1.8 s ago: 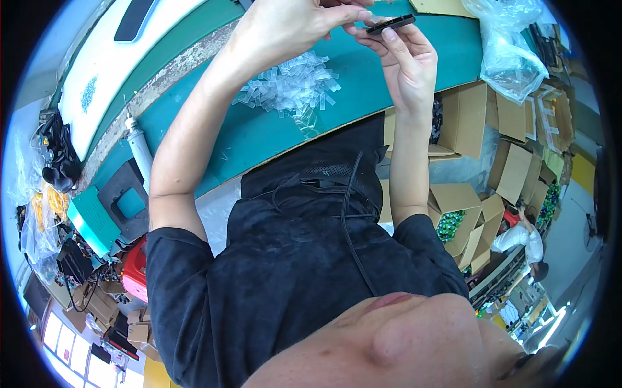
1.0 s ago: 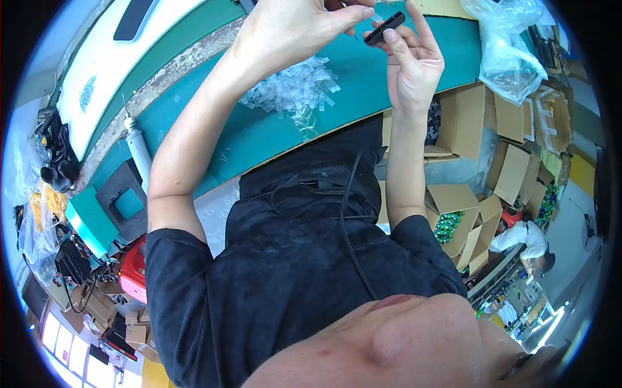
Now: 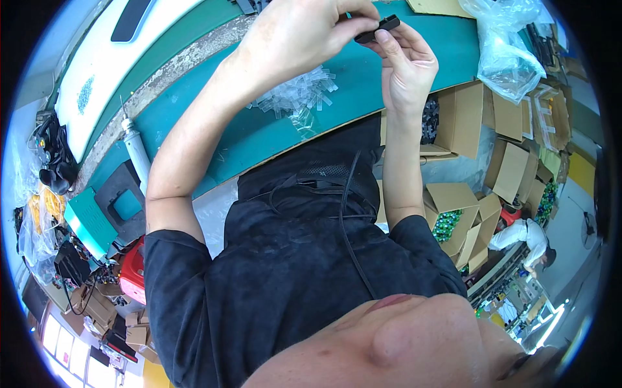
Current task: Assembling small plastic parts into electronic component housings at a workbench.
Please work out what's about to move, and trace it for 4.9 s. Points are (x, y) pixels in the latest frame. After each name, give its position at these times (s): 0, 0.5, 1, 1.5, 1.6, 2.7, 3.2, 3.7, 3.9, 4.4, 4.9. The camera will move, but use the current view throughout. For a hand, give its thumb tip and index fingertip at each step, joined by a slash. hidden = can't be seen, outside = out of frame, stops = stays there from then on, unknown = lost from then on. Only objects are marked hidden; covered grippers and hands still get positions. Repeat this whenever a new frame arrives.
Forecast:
black plastic housing: (377, 29) (356, 45) (357, 47) (459, 122) hidden hidden hidden hidden hidden hidden hidden
black plastic housing: hidden hidden hidden hidden hidden outside (388, 23) (385, 25) (383, 25) (356, 40) (352, 47)
small clear plastic strip: hidden hidden hidden hidden hidden outside (373, 6) (381, 17) (382, 21) hidden hidden
left hand: (368, 18)/(367, 12) (337, 34)/(342, 24) (336, 39)/(332, 32) (301, 30)/(293, 35) (305, 34)/(298, 40) outside outside (376, 6)/(373, 4) (378, 11)/(374, 5) (342, 32)/(343, 21) (335, 41)/(331, 35)
right hand: (385, 35)/(389, 19) (358, 47)/(360, 32) (356, 52)/(360, 40) (464, 122)/(470, 117) (466, 113)/(471, 108) outside (394, 28)/(388, 15) (390, 31)/(388, 16) (388, 34)/(387, 18) (357, 44)/(358, 29) (353, 50)/(357, 37)

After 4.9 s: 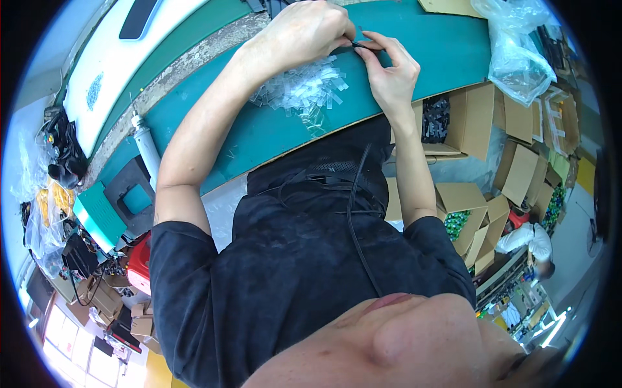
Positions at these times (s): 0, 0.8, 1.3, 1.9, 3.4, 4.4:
black plastic housing: hidden hidden hidden hidden (373, 25) (356, 44)
left hand: (345, 40)/(340, 33) (308, 36)/(305, 40) (307, 20)/(299, 22) (341, 5)/outside (363, 17)/(362, 10) (340, 41)/(335, 35)
right hand: (363, 49)/(367, 35) (440, 70)/(442, 64) outside outside (371, 32)/(372, 17) (360, 44)/(360, 35)

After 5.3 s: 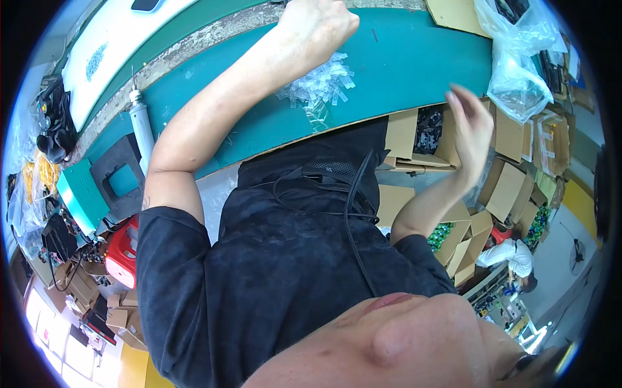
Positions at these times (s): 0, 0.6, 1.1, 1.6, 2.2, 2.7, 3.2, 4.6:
black plastic housing: hidden hidden hidden hidden (404, 20) (405, 16) (398, 23) (431, 96)
left hand: (326, 32)/(320, 35) (328, 34)/(331, 37) (348, 9)/(340, 7) outside (390, 2)/outside (388, 2)/outside (391, 11)/(382, 4) (325, 14)/(317, 12)
right hand: (450, 95)/(453, 87) outside outside outside (408, 28)/(410, 13) (408, 28)/(409, 13) (394, 32)/(399, 17) (437, 102)/(439, 96)

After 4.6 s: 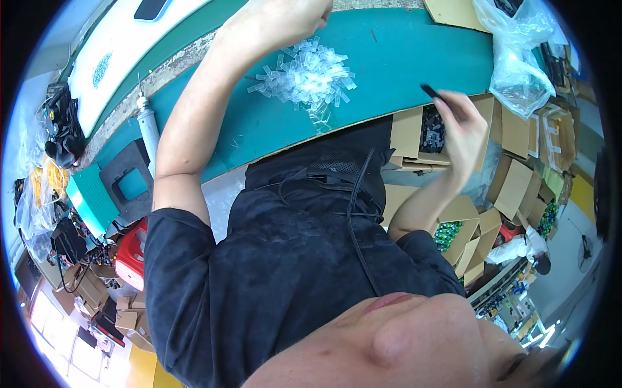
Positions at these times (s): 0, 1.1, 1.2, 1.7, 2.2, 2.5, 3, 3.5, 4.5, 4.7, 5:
black plastic housing: hidden hidden hidden (404, 26) (402, 28) (402, 29) (401, 27) (398, 30) (401, 55) (447, 109) (464, 130)
small clear plastic strip: hidden (344, 33) (351, 28) (388, 14) (399, 19) (403, 10) (400, 20) (387, 27) hidden hidden hidden
left hand: (320, 18)/(313, 16) (335, 29)/(334, 26) (345, 23)/(347, 18) (391, 1)/(383, 5) (397, 4)/(389, 7) outside (396, 7)/(387, 7) (384, 8)/(378, 1) (343, 21)/(338, 14) (306, 21)/(297, 21) (317, 32)/(312, 36)
right hand: (437, 99)/(440, 93) outside outside (407, 34)/(405, 21) (403, 35)/(405, 20) (413, 38)/(411, 18) (403, 33)/(405, 19) (394, 37)/(399, 23) (400, 64)/(406, 53) (447, 113)/(451, 106) (476, 131)/(483, 129)

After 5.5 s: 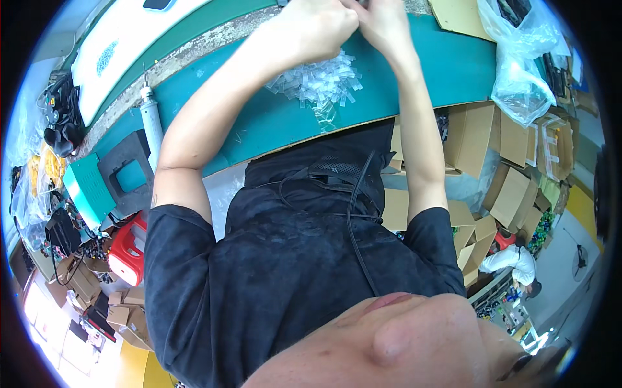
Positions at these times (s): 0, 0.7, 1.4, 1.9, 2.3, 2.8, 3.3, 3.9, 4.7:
black plastic housing: hidden (388, 10) (403, 24) (399, 27) (397, 28) (395, 28) (379, 46) (394, 50) hidden
left hand: (332, 34)/(325, 33) outside (392, 10)/(384, 6) (387, 15)/(384, 9) (388, 16)/(384, 10) (386, 16)/(384, 11) (362, 39)/(356, 33) (346, 17)/(335, 14) (321, 30)/(316, 31)
right hand: (346, 1)/outside (392, 0)/outside (408, 30)/(409, 18) (402, 34)/(404, 21) (399, 35)/(402, 21) (394, 36)/(401, 21) (378, 48)/(380, 34) (398, 58)/(404, 48) (439, 133)/(439, 128)

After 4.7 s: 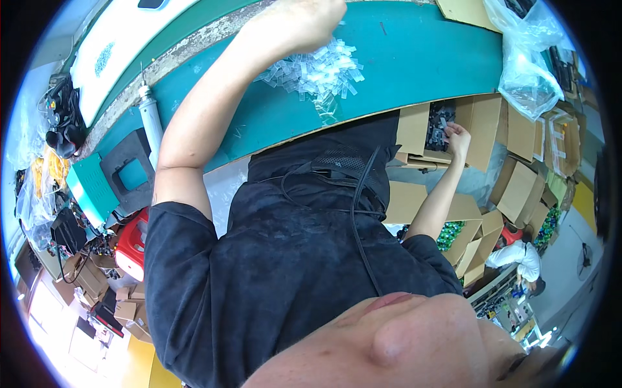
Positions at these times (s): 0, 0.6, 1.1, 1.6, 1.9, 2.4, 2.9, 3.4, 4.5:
black plastic housing: hidden hidden (318, 23) (321, 26) (355, 2) (417, 23) (411, 23) (410, 24) (407, 47)
small clear plastic strip: hidden hidden hidden hidden hidden (408, 7) (408, 19) (407, 21) hidden
left hand: (322, 21)/(317, 21) (330, 16)/(327, 18) (378, 77)/(379, 70) (376, 92)/(384, 88) (397, 81)/(403, 77) outside (401, 9)/(397, 2) (406, 10)/(397, 7) (360, 13)/(355, 7)
right hand: (446, 127)/(446, 122) (449, 115)/(446, 114) (349, 4)/outside (324, 20)/(320, 9) (353, 13)/outside (421, 29)/(421, 16) (412, 30)/(414, 16) (411, 31)/(413, 15) (409, 58)/(415, 47)

